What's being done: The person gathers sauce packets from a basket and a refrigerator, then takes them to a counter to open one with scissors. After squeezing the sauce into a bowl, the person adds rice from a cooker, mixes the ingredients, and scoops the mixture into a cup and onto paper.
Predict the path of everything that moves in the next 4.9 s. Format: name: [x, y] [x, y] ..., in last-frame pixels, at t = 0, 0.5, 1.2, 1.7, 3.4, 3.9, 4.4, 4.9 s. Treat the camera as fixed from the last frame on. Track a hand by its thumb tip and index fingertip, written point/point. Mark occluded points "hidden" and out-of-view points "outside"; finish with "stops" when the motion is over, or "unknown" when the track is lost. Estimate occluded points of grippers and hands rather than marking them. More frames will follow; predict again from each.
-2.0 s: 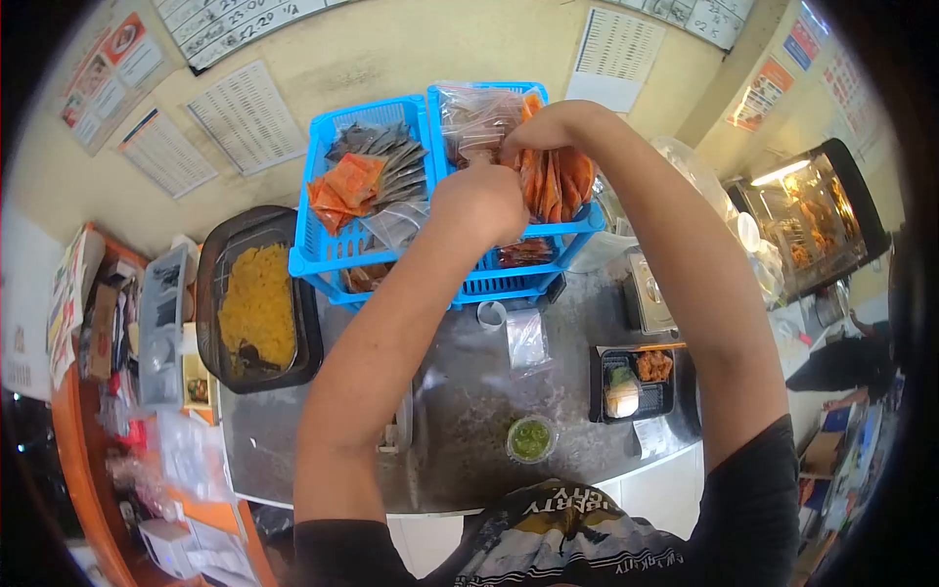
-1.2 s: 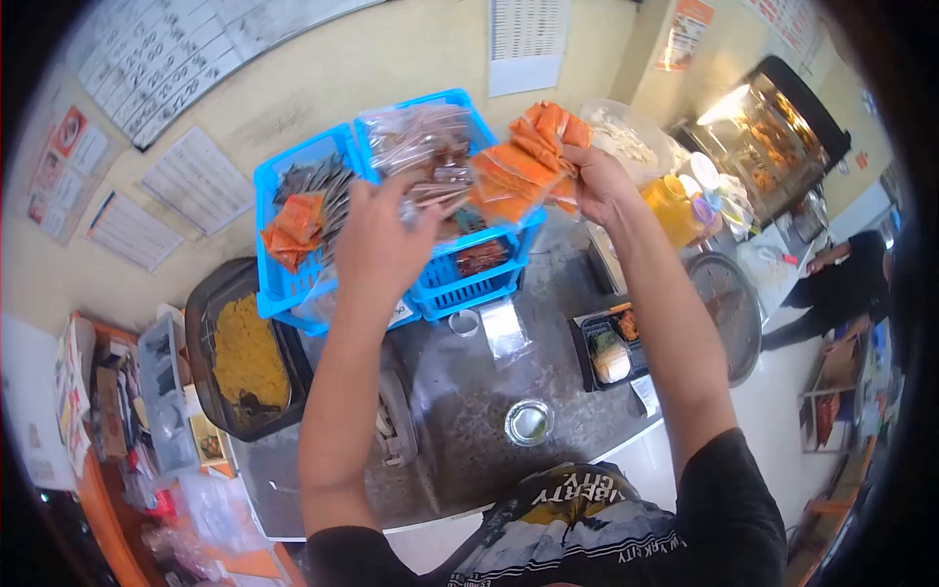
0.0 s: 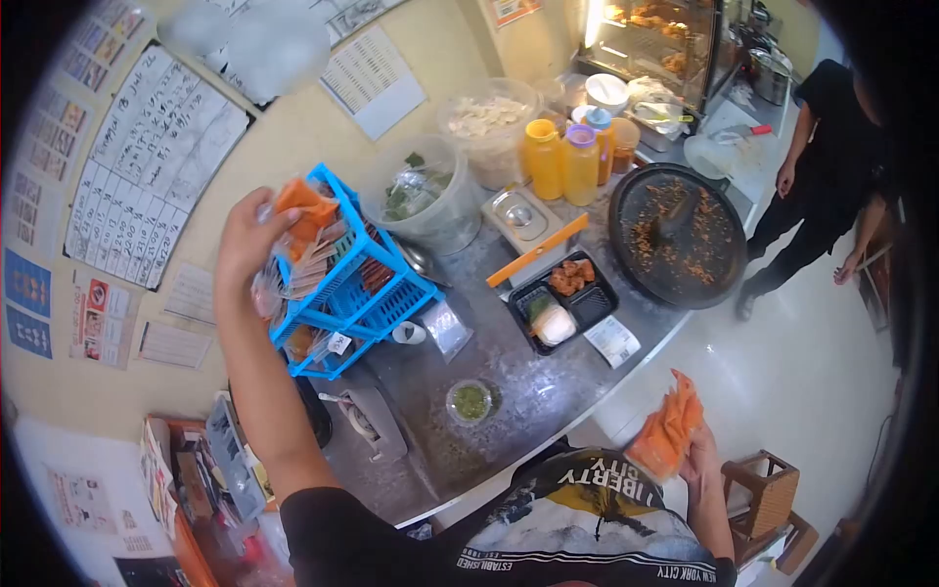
large bunch of orange sauce packets: [666, 430] [827, 444] hidden hidden hidden hidden hidden hidden
small bunch of orange sauce packets: [304, 211] [815, 473] hidden hidden hidden hidden hidden hidden
small empty clear plastic wrapper: [266, 293] [807, 459] hidden hidden hidden hidden hidden hidden
left hand: [298, 214]/[285, 206] [815, 468]/[817, 456] unknown
right hand: [681, 426]/[679, 392] [813, 461]/[835, 419] unknown

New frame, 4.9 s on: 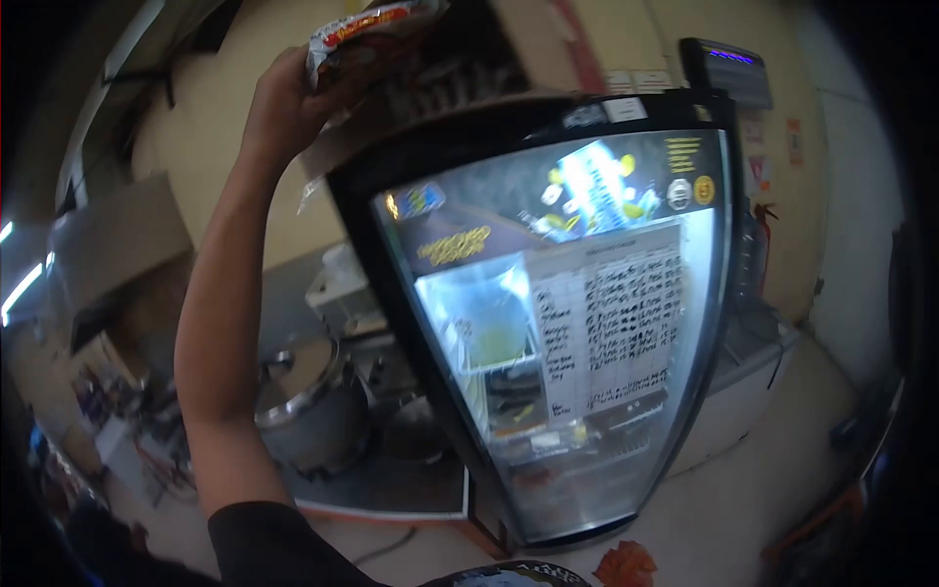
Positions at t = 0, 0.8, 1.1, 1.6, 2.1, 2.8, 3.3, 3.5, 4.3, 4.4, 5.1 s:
large bunch of orange sauce packets: [627, 565] outside [433, 567] [404, 554] outside outside outside outside [565, 520] stops
instant noodle packet: [370, 37] [274, 522] [239, 466] [252, 465] [252, 465] [252, 465] [252, 465] hidden hidden hidden hidden
glass refrigerator door: [565, 330] [565, 330] [566, 341] [568, 360] [570, 384] [679, 421] [696, 497] stops
small empty clear plastic wrapper: hidden [309, 541] [264, 480] hidden hidden hidden hidden hidden hidden [532, 553] hidden
left hand: [357, 77]/[341, 57] [268, 526]/[276, 525] [233, 469]/[243, 473] [262, 483]/[263, 487] [479, 461]/[460, 455] outside [535, 564]/[530, 559] [517, 514]/[510, 509] [541, 556]/[542, 549] [534, 546]/[534, 539] [537, 512]/[533, 506]
right hand: [642, 540]/[628, 537] [521, 584]/[519, 565] [437, 557]/[439, 547] [417, 540]/[408, 534] outside/[542, 581] outside outside outside [570, 527]/[562, 520] [570, 526]/[564, 519] [576, 531]/[568, 526]

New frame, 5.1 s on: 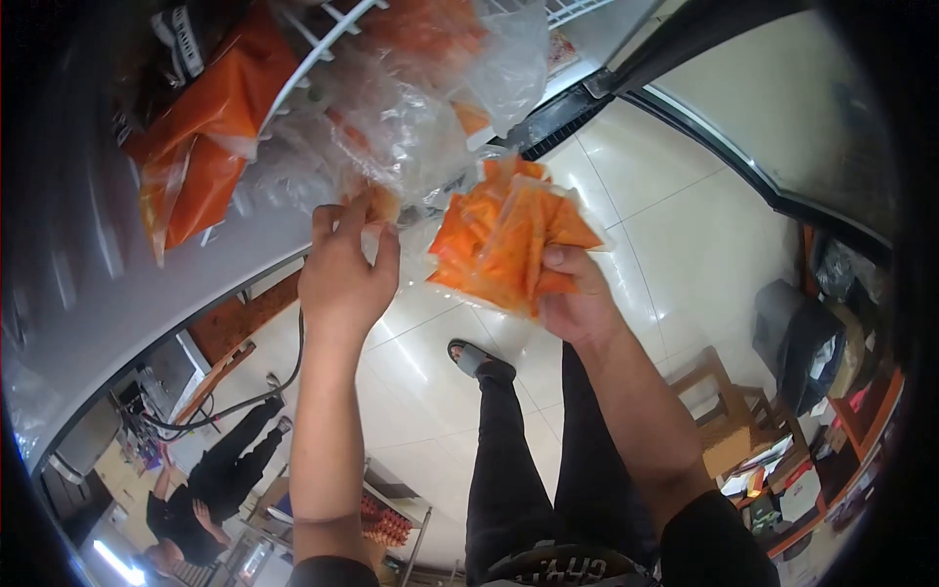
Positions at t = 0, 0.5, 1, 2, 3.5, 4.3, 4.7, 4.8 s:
large bunch of orange sauce packets: [509, 238] [366, 244] [395, 133] [325, 151] [364, 109] stops
small empty clear plastic wrapper: hidden hidden [445, 251] [484, 341] hidden hidden [467, 130] [474, 124]
clear plastic storage bag: [374, 147] [297, 180] [319, 164] [350, 186] [357, 111] [332, 124] stops
labelled clear bag of sauce packets: [462, 51] [462, 51] [462, 51] [462, 51] [453, 35] [441, 28] [421, 15] [424, 18]
left hand: [383, 221]/[365, 199] [361, 198]/[341, 201] [329, 201]/[339, 199] [420, 231]/[441, 245] [432, 144]/[368, 120] [472, 94]/[448, 86] [417, 67]/[405, 62] [418, 68]/[407, 64]
right hand: [543, 256]/[506, 216] [408, 242]/[358, 210] [380, 157]/[392, 83] [287, 117]/[304, 65] [506, 110]/[504, 104] [505, 79]/[502, 59] [454, 52]/[458, 24] [460, 50]/[459, 31]

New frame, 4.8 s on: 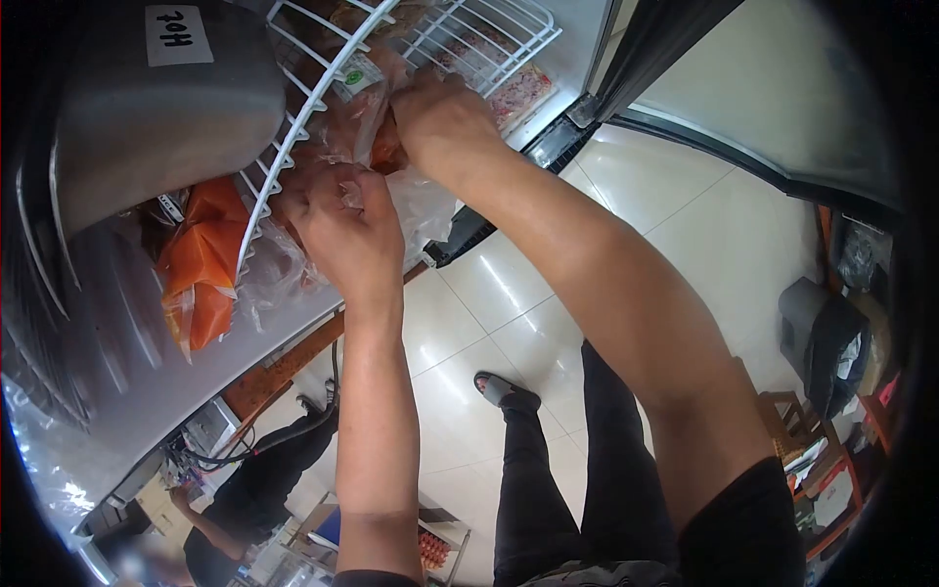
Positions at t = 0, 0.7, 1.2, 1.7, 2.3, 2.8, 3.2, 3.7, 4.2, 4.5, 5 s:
small empty clear plastic wrapper: [421, 217] [480, 327] [498, 402] [527, 451] [530, 471] [538, 471] [546, 492] [540, 499] [553, 508] [493, 574] hidden
labelled clear bag of sauce packets: [364, 114] [371, 130] [371, 130] [360, 156] [316, 187] [316, 187] [316, 187] [316, 187] [316, 187] [316, 187] hidden
few orange sauce packets: hidden [483, 190] [425, 301] [468, 365] [479, 388] [480, 390] [502, 411] [491, 417] [493, 421] [515, 541] [447, 586]
handful of orange sauce packets: hidden [434, 108] [429, 129] [395, 92] [459, 116] [464, 134] [398, 179] [459, 150] [631, 273] [792, 514] hidden
left hand: [361, 175]/[352, 171] [451, 224]/[477, 210] [412, 309]/[422, 289] [453, 372]/[462, 354] [466, 390]/[476, 373] [469, 396]/[483, 382] [492, 415]/[504, 400] [480, 422]/[493, 408] [485, 433]/[500, 416] [505, 550]/[522, 532] outside/[454, 576]
right hand: [411, 130]/[409, 109] [519, 232]/[495, 221] [466, 157]/[447, 127] [369, 142]/[381, 124] [444, 98]/[450, 91] [436, 120]/[448, 101] [376, 138]/[381, 128] [444, 111]/[453, 110] [650, 237]/[662, 247] [818, 487]/[834, 444] unknown

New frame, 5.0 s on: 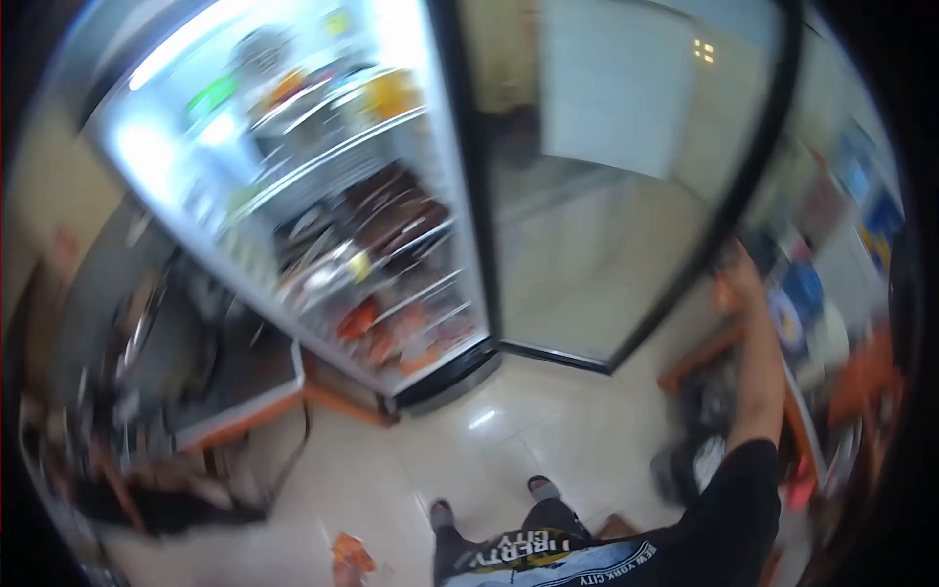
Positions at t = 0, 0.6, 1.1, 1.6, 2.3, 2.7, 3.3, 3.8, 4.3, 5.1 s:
glass refrigerator door: [624, 183] [581, 287] hidden hidden hidden hidden hidden hidden [417, 396] [417, 396]
few orange sauce packets: [351, 555] outside outside outside hidden hidden hidden hidden hidden hidden
handful of orange sauce packets: [723, 289] [547, 551] outside hidden hidden hidden hidden hidden hidden hidden
left hand: [357, 556]/[359, 549] outside outside unknown
right hand: [730, 263]/[733, 241] [496, 537]/[486, 519] outside unknown

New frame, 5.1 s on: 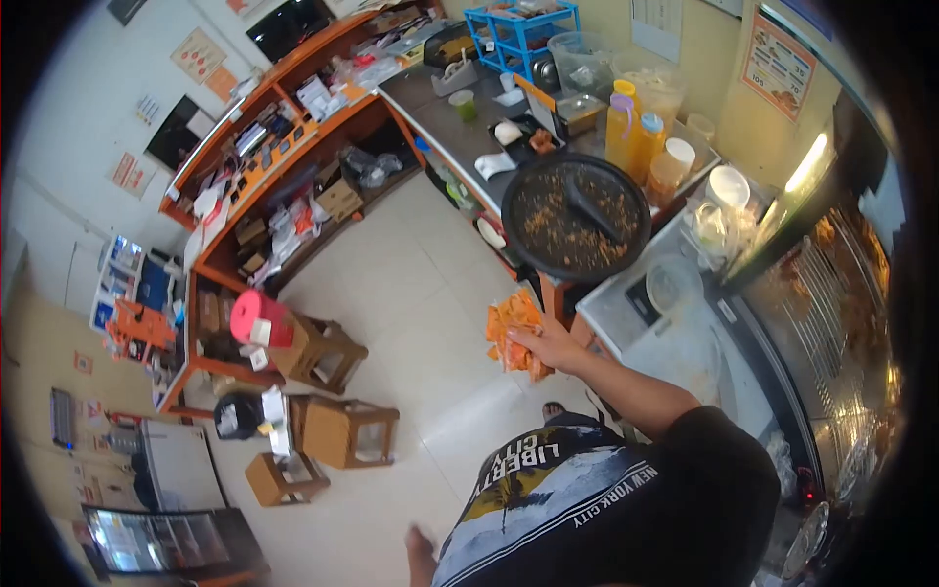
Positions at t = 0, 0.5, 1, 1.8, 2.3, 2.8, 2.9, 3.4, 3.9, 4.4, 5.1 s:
small empty clear plastic wrapper: hidden hidden [344, 205] [451, 58] hidden hidden hidden hidden hidden hidden hidden
handful of orange sauce packets: [515, 332] [478, 97] outside [502, 3] hidden hidden hidden hidden hidden hidden hidden
left hand: [425, 512]/[425, 517] [382, 369]/[383, 375] [334, 203]/[333, 203] [440, 58]/[442, 60] [466, 86]/[473, 90] [501, 330]/[507, 327] [501, 318]/[501, 310] [657, 570]/[659, 561] unknown
right hand: [510, 333]/[506, 326] [478, 83]/[480, 86] outside [426, 140]/[432, 150] [346, 367]/[347, 372] [483, 479]/[486, 482] [531, 542]/[535, 538] [432, 563]/[425, 553] outside unknown

